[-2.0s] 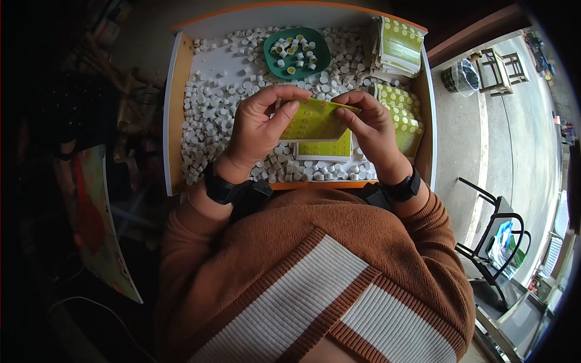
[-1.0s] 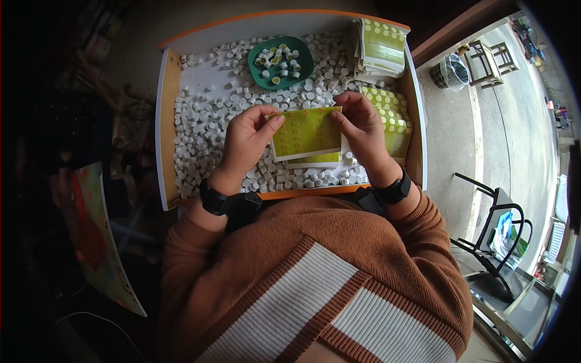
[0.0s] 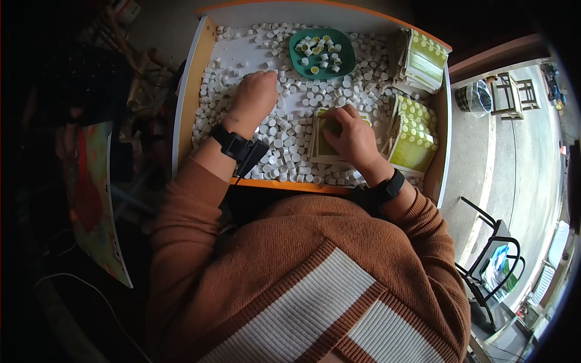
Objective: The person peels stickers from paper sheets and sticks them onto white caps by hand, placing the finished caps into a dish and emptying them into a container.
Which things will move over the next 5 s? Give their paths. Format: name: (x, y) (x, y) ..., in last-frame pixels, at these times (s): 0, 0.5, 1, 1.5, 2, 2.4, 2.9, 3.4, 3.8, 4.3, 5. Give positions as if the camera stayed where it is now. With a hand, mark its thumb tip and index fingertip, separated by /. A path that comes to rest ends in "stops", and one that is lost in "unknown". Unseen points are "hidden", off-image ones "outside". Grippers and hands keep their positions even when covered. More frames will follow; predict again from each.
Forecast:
green sticker sheet: (330, 135) (338, 144) (344, 174) (344, 174) (337, 143) (338, 134) (336, 135) (335, 137) (338, 138) stops
small white cap: hidden (300, 128) (314, 150) (299, 137) hidden hidden hidden hidden hidden hidden hidden
small white cap: hidden hidden hidden hidden hidden (304, 104) (320, 123) (322, 124) (322, 120) stops
left hand: (273, 87)/(272, 83) (297, 127)/(307, 121) (310, 152)/(323, 141) (297, 137)/(306, 132) (297, 112)/(293, 104) (302, 111)/(302, 101) (321, 128)/(319, 119) (320, 127)/(319, 118) (321, 124)/(319, 114) (323, 124)/(320, 112) (322, 120)/(321, 107)
right hand: (329, 130)/(329, 119) (339, 126)/(336, 124) (335, 162)/(322, 154) (344, 147)/(348, 133) (342, 136)/(344, 120) (339, 135)/(338, 120) (335, 127)/(339, 122) (336, 122)/(340, 116) (342, 123)/(344, 117) (350, 119)/(342, 119) (338, 124)/(328, 118)

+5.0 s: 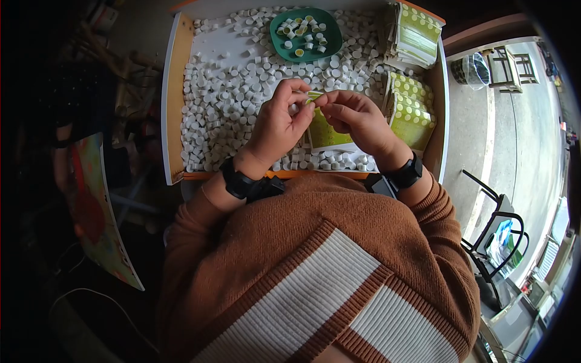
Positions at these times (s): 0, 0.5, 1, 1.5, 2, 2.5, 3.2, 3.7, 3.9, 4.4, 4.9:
small white cap: hidden hidden hidden hidden hidden hidden (325, 112) (322, 109) (323, 109) (320, 106) (321, 101)
left hand: (309, 106)/(306, 93) (258, 89)/(248, 86) (314, 111)/(311, 102) (316, 108)/(314, 94) (312, 102)/(312, 89) (285, 76)/(282, 67) (328, 120)/(328, 110) (324, 116)/(328, 106) (323, 113)/(327, 104) (323, 112)/(325, 102) (322, 107)/(326, 94)
right hand: (327, 109)/(316, 103) (334, 113)/(334, 98) (336, 115)/(337, 101) (335, 104)/(325, 104) (326, 112)/(320, 102) (345, 112)/(349, 101) (346, 113)/(345, 100) (346, 109)/(345, 101) (345, 108)/(345, 100) (352, 103)/(356, 97) (348, 103)/(340, 101)

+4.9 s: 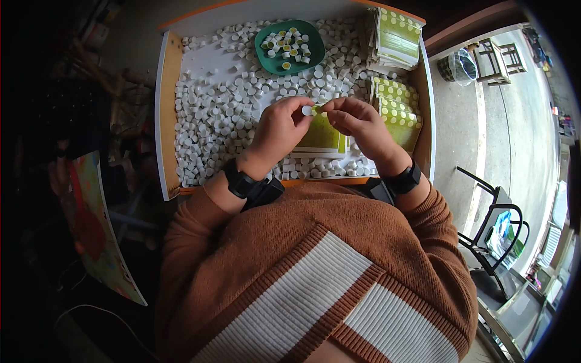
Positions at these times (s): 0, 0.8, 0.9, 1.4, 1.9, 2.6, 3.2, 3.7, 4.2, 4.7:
green sticker sheet: (320, 133) (313, 130) (312, 130) (313, 130) (321, 133) (322, 130) (319, 134) (319, 134) (326, 134) (403, 130)
green sticker sheet: hidden hidden hidden hidden hidden hidden hidden hidden (321, 115) (324, 130)
small white cap: (307, 111) (280, 88) hidden hidden hidden hidden hidden hidden hidden hidden
small white cap: hidden hidden hidden (289, 99) (308, 121) (303, 117) (310, 115) hidden hidden hidden
left hand: (308, 117)/(311, 104) (282, 90)/(282, 80) (278, 88)/(278, 85) (290, 103)/(285, 96) (307, 125)/(307, 113) (309, 121)/(305, 111) (312, 119)/(311, 106) (300, 88)/(304, 75) (312, 130)/(306, 130) (309, 120)/(306, 108)
right hand: (332, 111)/(325, 110) (335, 113)/(338, 102) (338, 118)/(339, 107) (338, 120)/(340, 112) (339, 121)/(340, 115) (340, 119)/(340, 113) (329, 117)/(318, 113) (330, 116)/(330, 105) (333, 135)/(335, 123) (409, 123)/(414, 110)

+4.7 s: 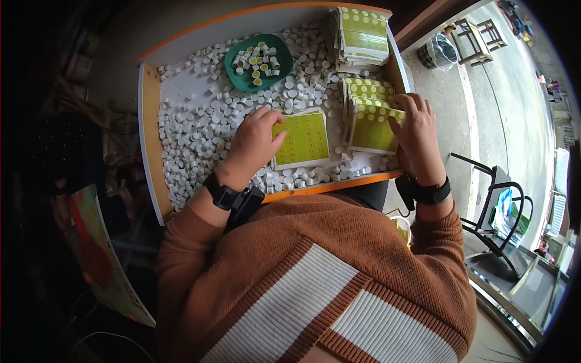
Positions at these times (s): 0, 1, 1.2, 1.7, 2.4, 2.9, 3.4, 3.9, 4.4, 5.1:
left hand: (284, 133)/(279, 121) (284, 133)/(282, 116) (283, 133)/(282, 116) (280, 130)/(279, 117) (299, 127)/(300, 120) (290, 124)/(289, 119) (293, 124)/(292, 118) (284, 124)/(281, 121) (273, 122)/(273, 121) (246, 109)/(246, 99)
right hand: (386, 119)/(389, 105) (314, 130)/(314, 113) (315, 131)/(313, 113) (321, 131)/(324, 118) (310, 129)/(311, 124) (316, 123)/(318, 118) (315, 122)/(316, 118) (317, 118)/(318, 118) (303, 129)/(297, 112) (286, 136)/(281, 125)

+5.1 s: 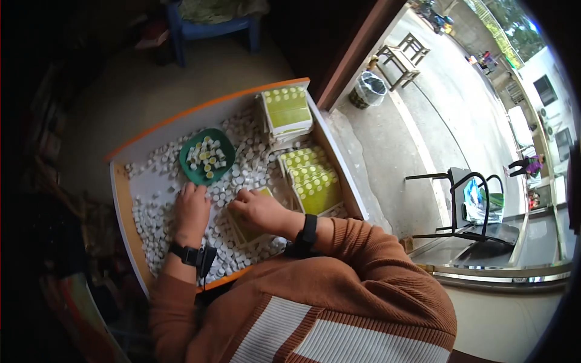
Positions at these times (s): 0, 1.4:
left hand: (205, 200)/(203, 192) (230, 212)/(226, 200)
right hand: (242, 218)/(236, 209) (249, 206)/(243, 198)

